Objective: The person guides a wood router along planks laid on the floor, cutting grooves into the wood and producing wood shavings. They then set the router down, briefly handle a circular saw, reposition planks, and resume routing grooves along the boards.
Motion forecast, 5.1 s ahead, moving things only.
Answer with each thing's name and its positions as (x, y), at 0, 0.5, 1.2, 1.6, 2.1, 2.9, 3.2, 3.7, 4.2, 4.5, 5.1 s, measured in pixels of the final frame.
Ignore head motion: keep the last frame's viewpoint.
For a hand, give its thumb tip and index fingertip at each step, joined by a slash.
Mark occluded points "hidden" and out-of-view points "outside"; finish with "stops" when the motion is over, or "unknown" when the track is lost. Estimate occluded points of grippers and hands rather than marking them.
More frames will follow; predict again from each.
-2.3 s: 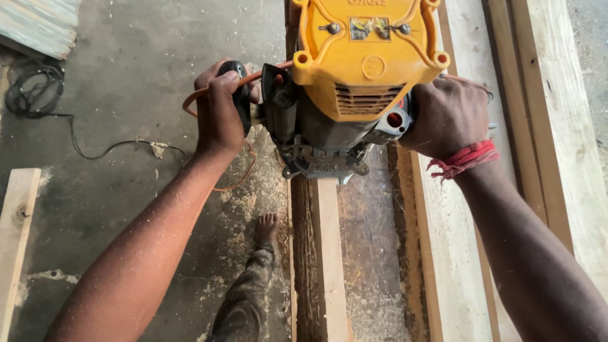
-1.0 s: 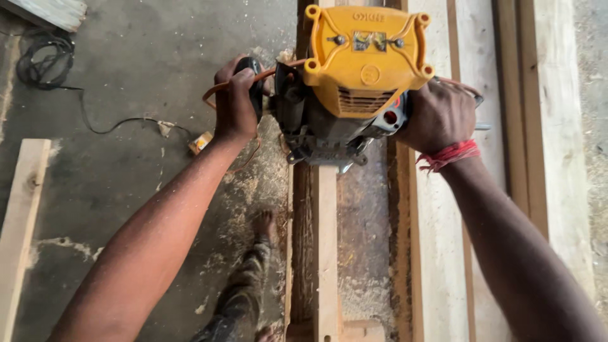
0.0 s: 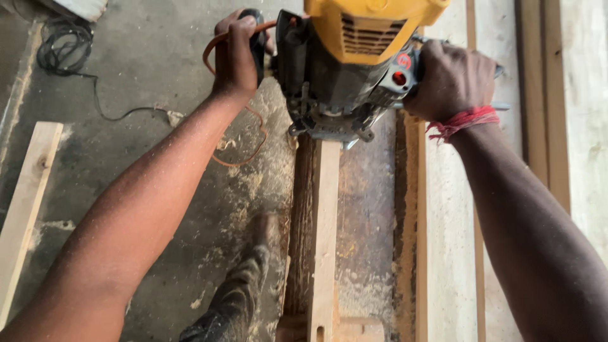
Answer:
yellow and black wood router: (348, 55) (325, 67) (357, 91) (347, 84) (347, 103) (339, 112) (332, 123) (302, 163) (254, 202) (225, 198) (238, 199)
left hand: (247, 16)/(260, 36) (213, 22)/(230, 41) (256, 62)/(269, 76) (244, 49)/(261, 70) (239, 74)/(261, 86) (214, 82)/(240, 98) (201, 93)/(230, 110) (158, 134)/(195, 147) (104, 172)/(145, 182) (74, 170)/(117, 184) (109, 173)/(142, 186)
right hand: (406, 86)/(428, 68) (392, 101)/(411, 79) (413, 125)/(440, 103) (413, 118)/(432, 95) (417, 145)/(436, 120) (414, 151)/(434, 134) (409, 160)/(425, 145) (389, 200)/(402, 180) (341, 238)/(353, 216) (315, 229)/(322, 205) (327, 225)/(331, 201)

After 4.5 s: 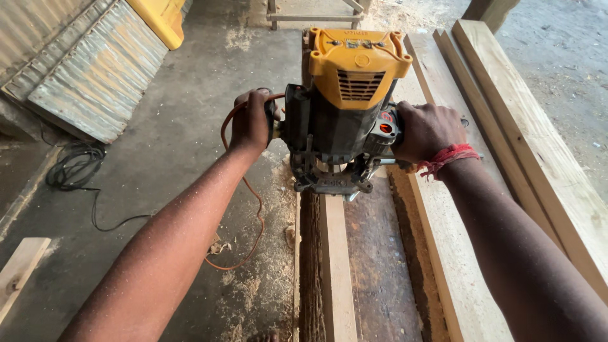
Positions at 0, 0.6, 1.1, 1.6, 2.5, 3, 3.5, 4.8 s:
yellow and black wood router: (342, 114) (341, 128) (340, 139) (337, 138) (352, 172) (355, 175) (347, 168) (317, 114)
left hand: (263, 87)/(273, 109) (270, 101)/(279, 121) (265, 107)/(275, 130) (264, 100)/(275, 125) (324, 137)/(326, 155) (312, 139)/(316, 154) (312, 135)/(317, 147) (281, 83)/(284, 97)
right hand: (397, 141)/(400, 123) (399, 150)/(399, 134) (402, 162)/(399, 149) (400, 165)/(398, 156) (381, 184)/(378, 179) (393, 183)/(390, 178) (376, 178)/(373, 173) (350, 128)/(350, 122)

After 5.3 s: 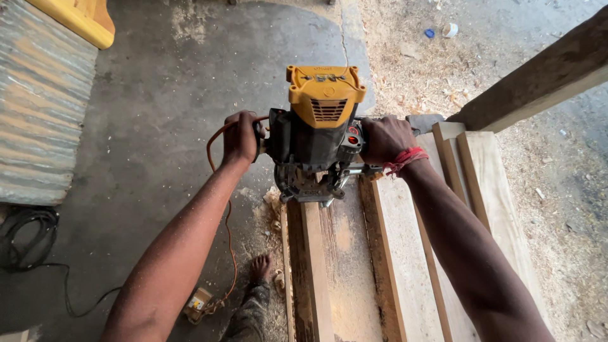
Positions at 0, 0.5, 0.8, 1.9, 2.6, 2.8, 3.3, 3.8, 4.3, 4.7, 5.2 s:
yellow and black wood router: (316, 136) (307, 131) (306, 125) (303, 118) (305, 115) (301, 112) (311, 126) (313, 137) (308, 140) (308, 141) (310, 135)
left hand: (252, 105)/(261, 124) (239, 104)/(248, 122) (238, 97)/(248, 114) (237, 91)/(243, 109) (240, 89)/(245, 106) (236, 87)/(243, 103) (248, 101)/(252, 121) (251, 114)/(256, 130) (246, 120)/(251, 135) (245, 122)/(252, 137) (249, 114)/(256, 129)
right hand: (369, 146)/(367, 136) (357, 142)/(356, 132) (353, 138)/(354, 124) (352, 133)/(354, 118) (346, 132)/(359, 114) (346, 125)/(355, 108) (355, 140)/(361, 123) (359, 149)/(361, 134) (356, 152)/(359, 136) (355, 151)/(361, 138) (357, 146)/(361, 131)

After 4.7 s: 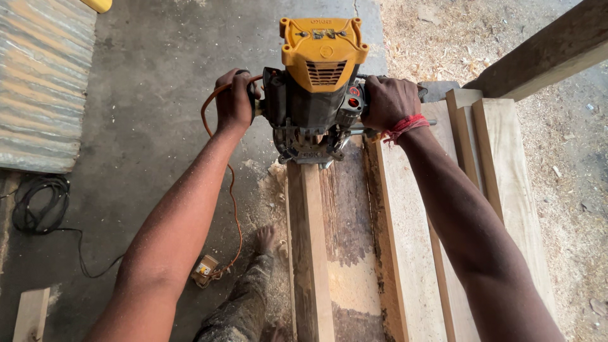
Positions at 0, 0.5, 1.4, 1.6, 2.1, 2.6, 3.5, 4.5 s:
yellow and black wood router: (314, 92) (317, 85) (323, 81) (324, 80) (327, 80) (338, 78) (333, 96) (330, 98)
left hand: (245, 66)/(254, 84) (249, 56)/(258, 76) (258, 51)/(264, 72) (258, 50)/(265, 71) (263, 48)/(271, 67) (271, 48)/(280, 72) (266, 69)/(274, 90) (262, 75)/(269, 92)
right hand: (365, 107)/(372, 93) (368, 101)/(372, 84) (373, 93)/(377, 79) (373, 93)/(376, 78) (375, 93)/(379, 83) (390, 96)/(389, 85) (385, 112)/(386, 100) (383, 117)/(386, 100)

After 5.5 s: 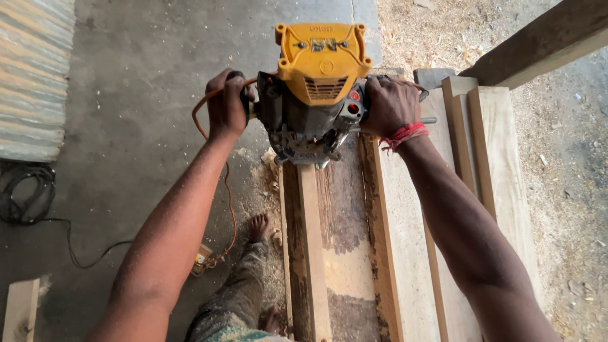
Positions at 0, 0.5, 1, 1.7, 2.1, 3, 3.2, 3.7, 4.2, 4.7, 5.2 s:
yellow and black wood router: (313, 98) (312, 94) (311, 89) (313, 96) (314, 101) (314, 105) (316, 94) (324, 67) (316, 36) (312, 41) (315, 41)
left hand: (238, 72)/(244, 89) (239, 68)/(244, 86) (239, 60)/(244, 82) (240, 70)/(246, 88) (239, 76)/(245, 91) (239, 80)/(246, 91) (238, 68)/(246, 81) (237, 39)/(246, 55) (215, 4)/(229, 28) (207, 7)/(223, 30) (211, 9)/(229, 31)
right hand: (362, 115)/(372, 95) (361, 109)/(372, 95) (358, 101)/(367, 86) (359, 108)/(370, 93) (352, 112)/(369, 92) (359, 109)/(370, 91) (357, 97)/(369, 76) (382, 92)/(389, 70) (377, 59)/(386, 43) (375, 60)/(385, 42) (389, 64)/(396, 43)

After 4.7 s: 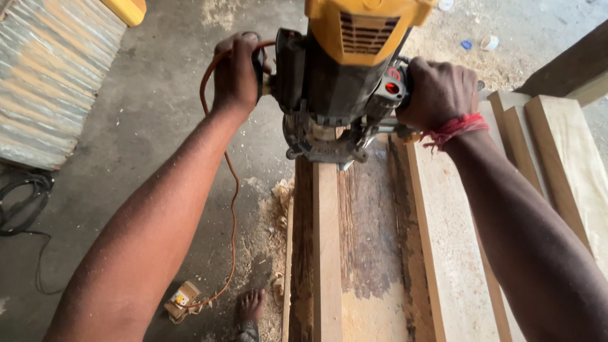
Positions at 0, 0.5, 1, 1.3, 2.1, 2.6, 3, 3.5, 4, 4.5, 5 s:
yellow and black wood router: (342, 74) (345, 73) (352, 75) (355, 76) (365, 84) (367, 85) (368, 83) (367, 80) (367, 75) stops
left hand: (249, 35)/(260, 58) (253, 33)/(266, 57) (258, 33)/(270, 60) (261, 37)/(273, 62) (273, 42)/(284, 67) (277, 46)/(287, 70) (279, 39)/(290, 69) (280, 34)/(293, 66) (279, 30)/(292, 61) stops
right hand: (402, 99)/(413, 82) (416, 102)/(423, 83) (417, 101)/(427, 85) (423, 102)/(431, 85) (427, 108)/(438, 93) (431, 110)/(439, 94) (429, 105)/(440, 88) (424, 101)/(435, 81) (430, 100)/(440, 78) (426, 99)/(436, 78) (420, 101)/(436, 78)

